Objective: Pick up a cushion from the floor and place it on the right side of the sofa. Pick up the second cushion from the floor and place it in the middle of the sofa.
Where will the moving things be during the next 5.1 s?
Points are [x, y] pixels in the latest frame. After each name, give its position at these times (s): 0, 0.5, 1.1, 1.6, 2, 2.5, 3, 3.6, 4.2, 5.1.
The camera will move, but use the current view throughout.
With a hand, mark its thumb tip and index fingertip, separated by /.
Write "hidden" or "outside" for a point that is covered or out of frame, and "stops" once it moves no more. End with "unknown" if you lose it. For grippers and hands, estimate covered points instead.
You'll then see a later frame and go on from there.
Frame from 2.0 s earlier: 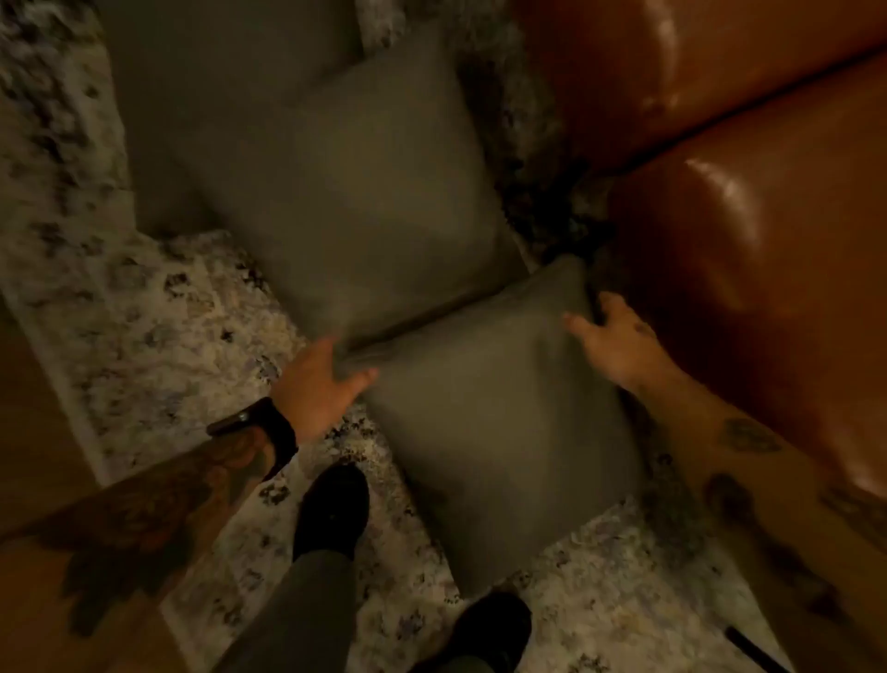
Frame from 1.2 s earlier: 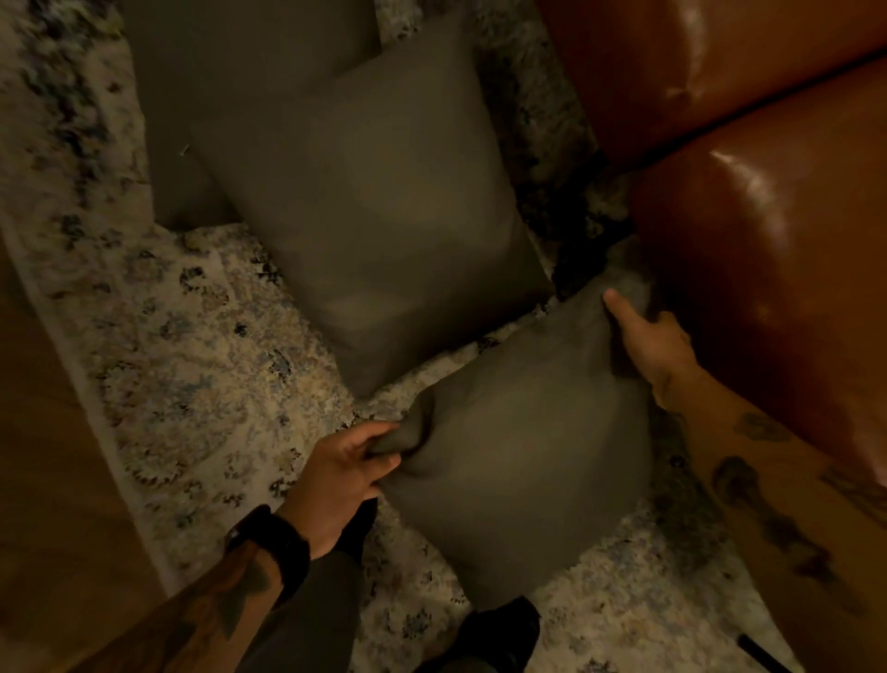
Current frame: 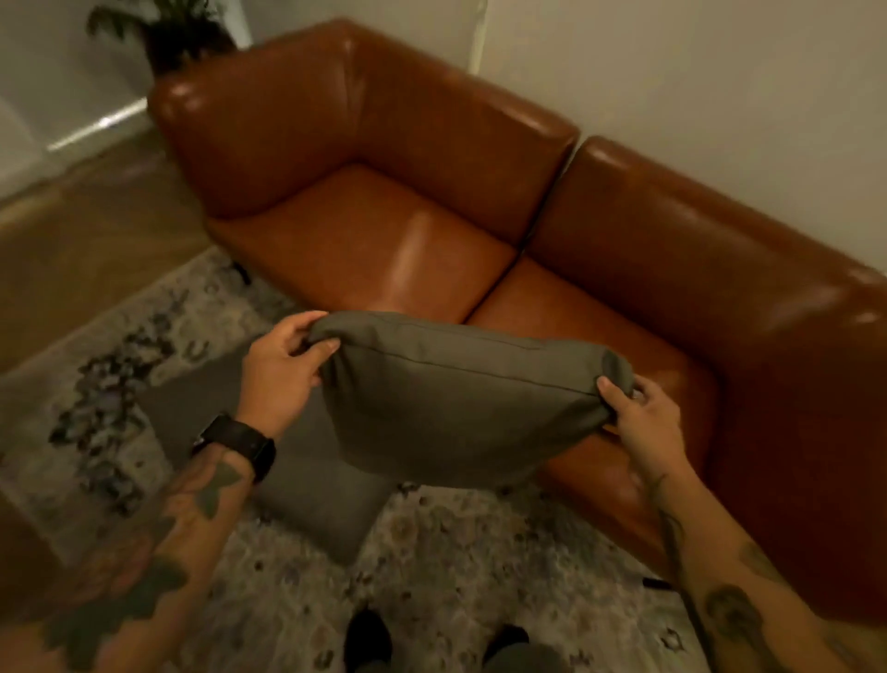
gray square cushion: [457, 405] [675, 318] [757, 293] [748, 284] [666, 336] stops
gray square cushion: [316, 486] [316, 486] [316, 486] [316, 486] [316, 486] [316, 486] [316, 486] [322, 434] [297, 401] [313, 88]
left hand: [333, 339]/[328, 313] [602, 214]/[597, 192] [712, 205]/[701, 194] [716, 259]/[713, 224] [649, 235]/[639, 200] [381, 311]/[355, 289] [292, 457]/[264, 461] [339, 508]/[322, 514] [282, 464]/[278, 464] [212, 194]/[197, 190]
right hand: [599, 378]/[612, 372] [836, 315]/[849, 324] [872, 289]/[881, 310] [791, 300]/[804, 261] [746, 272]/[763, 238] [473, 283]/[473, 250] [375, 386]/[377, 365] [391, 439]/[393, 426] [362, 378]/[361, 371] [425, 155]/[434, 165]

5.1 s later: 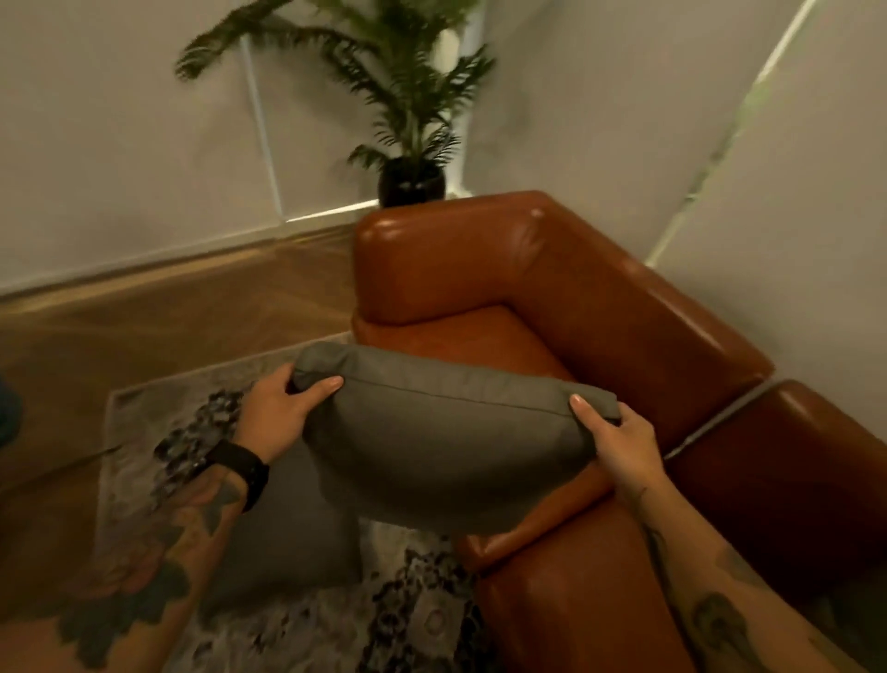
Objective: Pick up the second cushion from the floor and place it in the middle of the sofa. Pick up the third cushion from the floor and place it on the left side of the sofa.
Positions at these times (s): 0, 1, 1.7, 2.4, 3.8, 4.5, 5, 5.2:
gray square cushion: [450, 441] [715, 465] [734, 455] [719, 446] stops
gray square cushion: [284, 541] [284, 541] [284, 541] [284, 541] [295, 499] [276, 422] [316, 302] [385, 283]
left hand: [338, 379]/[330, 364] [718, 344]/[692, 349] [724, 419]/[714, 351] [504, 333]/[491, 300] [246, 553]/[236, 560] [181, 415]/[166, 408] [200, 225]/[199, 228] [302, 182]/[301, 185]
right hand: [572, 400]/[579, 403] outside [790, 474]/[857, 427] [588, 336]/[606, 316] [330, 538]/[331, 539] [334, 370]/[342, 364] [414, 238]/[420, 242] [503, 236]/[506, 247]

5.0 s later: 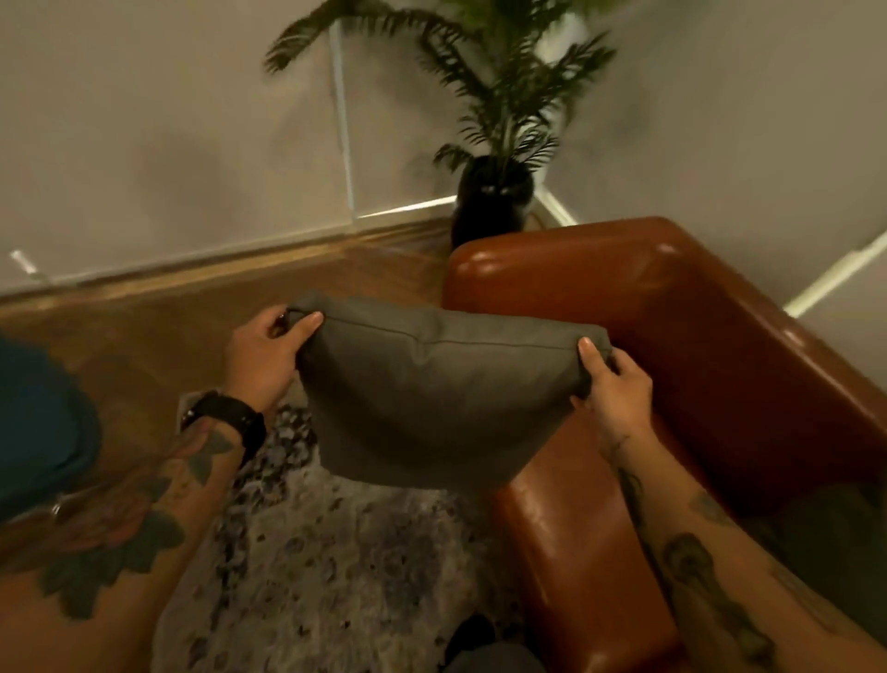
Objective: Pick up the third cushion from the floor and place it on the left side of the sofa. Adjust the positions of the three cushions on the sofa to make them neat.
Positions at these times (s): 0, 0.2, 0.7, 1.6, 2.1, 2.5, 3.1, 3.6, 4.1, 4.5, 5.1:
gray square cushion: [825, 562] [825, 562] [825, 562] [825, 562] [825, 562] [825, 562] [825, 562] [825, 562] outside outside outside
gray square cushion: [437, 395] [530, 371] [687, 385] [691, 361] [693, 360] [689, 374] [679, 364] [676, 357] stops
left hand: [320, 315]/[314, 310] [448, 259]/[442, 258] [663, 275]/[650, 271] [702, 253]/[693, 256] [700, 300]/[750, 278] [691, 330]/[757, 301] [719, 314]/[764, 301] [871, 428]/outside outside outside outside
right hand: [583, 339]/[584, 340] [709, 348]/[701, 353] [876, 402]/[859, 412] [857, 370]/[847, 386] [764, 366]/[847, 343] [723, 368]/[795, 332] [769, 354]/[809, 335] outside outside outside outside

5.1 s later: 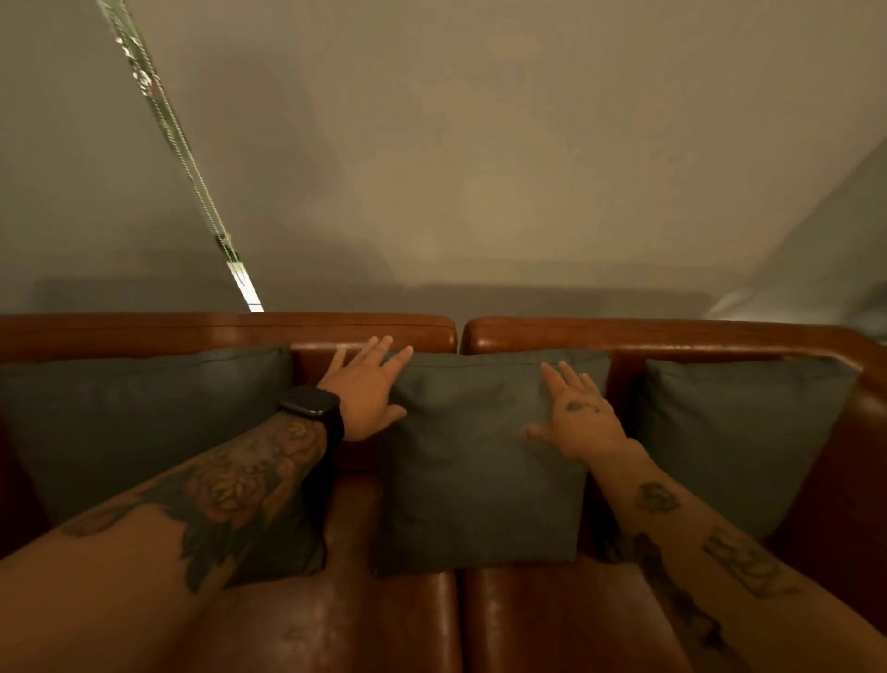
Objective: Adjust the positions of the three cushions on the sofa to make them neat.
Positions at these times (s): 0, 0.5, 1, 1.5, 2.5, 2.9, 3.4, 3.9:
gray square cushion: [728, 451] [728, 451] [728, 451] [728, 451] [704, 453] [714, 454] stops
gray square cushion: [485, 458] [485, 458] [485, 458] [485, 458] [485, 458] [485, 458] [485, 458] [466, 443]
left hand: [405, 406]/[410, 341] [382, 543]/[374, 444] [605, 500]/[593, 413] [747, 457]/[749, 387] [695, 424]/[699, 367] [566, 376]/[550, 334] [397, 391]/[385, 351] [381, 380]/[366, 360]
right hand: [522, 426]/[547, 361] [564, 560]/[599, 471] [753, 541]/[780, 465] [825, 465]/[841, 398] [773, 445]/[778, 362] [689, 383]/[695, 327] [569, 389]/[584, 361] [557, 381]/[566, 357]

